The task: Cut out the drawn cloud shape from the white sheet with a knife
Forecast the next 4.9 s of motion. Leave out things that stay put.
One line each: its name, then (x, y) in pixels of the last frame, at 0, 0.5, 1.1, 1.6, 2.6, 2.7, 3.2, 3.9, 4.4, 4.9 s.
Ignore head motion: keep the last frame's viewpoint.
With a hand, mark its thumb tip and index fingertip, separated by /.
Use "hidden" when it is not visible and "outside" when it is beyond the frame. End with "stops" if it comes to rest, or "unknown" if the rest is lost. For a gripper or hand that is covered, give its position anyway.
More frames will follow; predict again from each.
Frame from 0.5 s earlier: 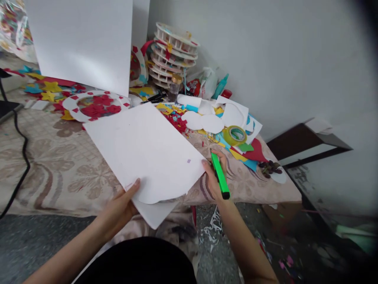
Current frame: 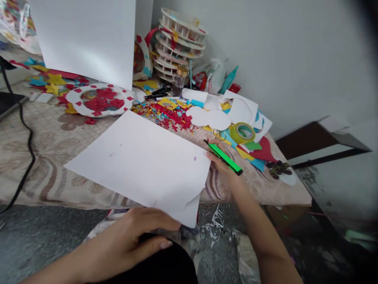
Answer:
white sheet with drawn cloud outline: (132, 165) (115, 180) (122, 180) stops
green and black utility knife: hidden hidden (215, 165) (213, 167) (216, 173) (216, 176) (216, 176) (224, 179) (204, 161) (203, 164)
left hand: (168, 241)/(182, 233) (180, 196)/(185, 176) (184, 198)/(184, 177) stops

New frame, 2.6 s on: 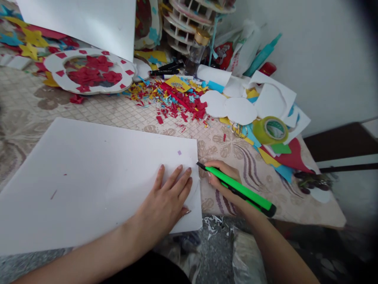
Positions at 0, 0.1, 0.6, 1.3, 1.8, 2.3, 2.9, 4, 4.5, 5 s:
white sheet with drawn cloud outline: (110, 181) (110, 181) (110, 181) (108, 182) (110, 182) (110, 182) (110, 182) (110, 181) hidden (171, 130)
green and black utility knife: (237, 188) (236, 191) (236, 192) (247, 196) (222, 168) (220, 171) (221, 172) (243, 163) (258, 159) (266, 133)
left hand: (189, 207)/(192, 183) (189, 207)/(192, 182) (189, 207)/(193, 182) (189, 206)/(192, 181) (189, 207)/(191, 181) (190, 207)/(192, 181) (190, 207)/(192, 181) (133, 233)/(152, 209) unknown
right hand: (210, 174)/(204, 169) (210, 174)/(204, 169) (208, 174)/(205, 168) (216, 176)/(215, 169) (196, 158)/(194, 153) (196, 160)/(193, 156) (197, 161)/(195, 157) (225, 146)/(222, 138) (255, 140)/(247, 138) (266, 106)/(245, 103)

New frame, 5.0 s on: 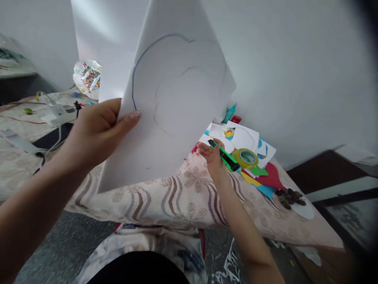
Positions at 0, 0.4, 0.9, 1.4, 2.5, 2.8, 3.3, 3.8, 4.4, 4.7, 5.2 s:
white sheet with drawn cloud outline: (177, 154) (170, 169) (172, 174) (178, 184) (169, 198) stops
green and black utility knife: (224, 156) (220, 155) (215, 158) (205, 168) (203, 171) (201, 169) (194, 167) stops
right hand: (217, 144)/(214, 142) (199, 152)/(203, 145) (196, 157)/(200, 152) (198, 160)/(200, 156) (190, 165)/(187, 163) (186, 166)/(186, 165) (181, 166)/(178, 164) (179, 166)/(176, 164) stops

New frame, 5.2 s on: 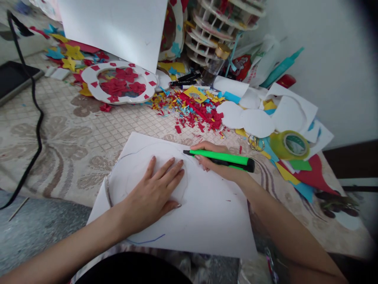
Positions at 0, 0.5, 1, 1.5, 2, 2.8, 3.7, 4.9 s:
white sheet with drawn cloud outline: (178, 195) (177, 194) (178, 195) (178, 194) (177, 193) (179, 190) (182, 189) (180, 187)
green and black utility knife: (220, 158) (222, 161) (224, 166) (234, 170) (232, 169) (243, 201) (234, 164) (228, 158)
left hand: (182, 202)/(184, 174) (181, 201)/(184, 174) (179, 200)/(184, 174) (178, 199)/(185, 174) (178, 202)/(188, 178) (170, 235)/(188, 195) (174, 209)/(195, 179) (197, 178)/(194, 177)
right hand: (197, 157)/(192, 154) (197, 158)/(194, 157) (202, 162)/(196, 158) (208, 160)/(206, 154) (211, 160)/(208, 150) (212, 186)/(212, 175) (212, 155)/(207, 147) (204, 153)/(200, 148)

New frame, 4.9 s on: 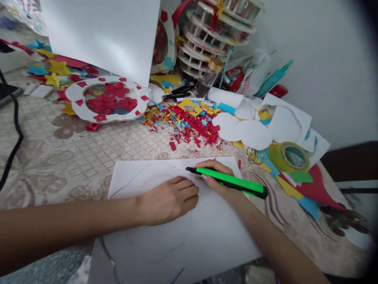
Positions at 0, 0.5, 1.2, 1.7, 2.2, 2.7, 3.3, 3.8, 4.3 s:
green and black utility knife: (228, 181) (232, 174) (229, 178) (228, 172) (228, 171) (229, 172) (228, 174) (223, 173) (218, 171)
left hand: (196, 204)/(192, 203) (200, 205)/(201, 202) (200, 205)/(203, 201) (201, 214)/(206, 211) (202, 210)/(203, 209) (203, 216)/(197, 211) (208, 246)/(207, 213) (204, 244)/(207, 211) (204, 250)/(207, 211)
right hand: (202, 175)/(198, 169) (207, 168)/(204, 162) (204, 174)/(201, 168) (215, 171)/(203, 160) (217, 165)/(203, 160) (217, 166)/(203, 161) (209, 172)/(202, 163) (203, 173)/(195, 162) (198, 173)/(190, 163)

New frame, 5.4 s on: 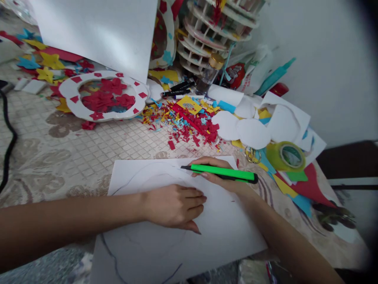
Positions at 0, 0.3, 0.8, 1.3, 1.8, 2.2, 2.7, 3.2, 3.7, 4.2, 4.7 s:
green and black utility knife: (221, 172) (219, 172) (225, 174) (228, 180) (229, 185) (231, 187) (233, 194) (237, 199) (234, 200) (240, 204) (239, 212)
left hand: (202, 235)/(202, 210) (203, 235)/(202, 210) (201, 218)/(201, 208) (200, 217)/(201, 209) (200, 216)/(200, 208) (200, 216)/(201, 209) (199, 214)/(199, 208) (200, 214)/(198, 209) (195, 207)/(189, 202) (185, 194)/(190, 181) (183, 192)/(190, 181)
right hand: (201, 175)/(192, 164) (198, 174)/(189, 166) (204, 174)/(196, 167) (206, 178)/(198, 169) (205, 180)/(196, 171) (207, 182)/(199, 172) (208, 185)/(200, 175) (208, 187)/(201, 178) (208, 190)/(202, 180) (211, 193)/(206, 183) (211, 196)/(206, 185)

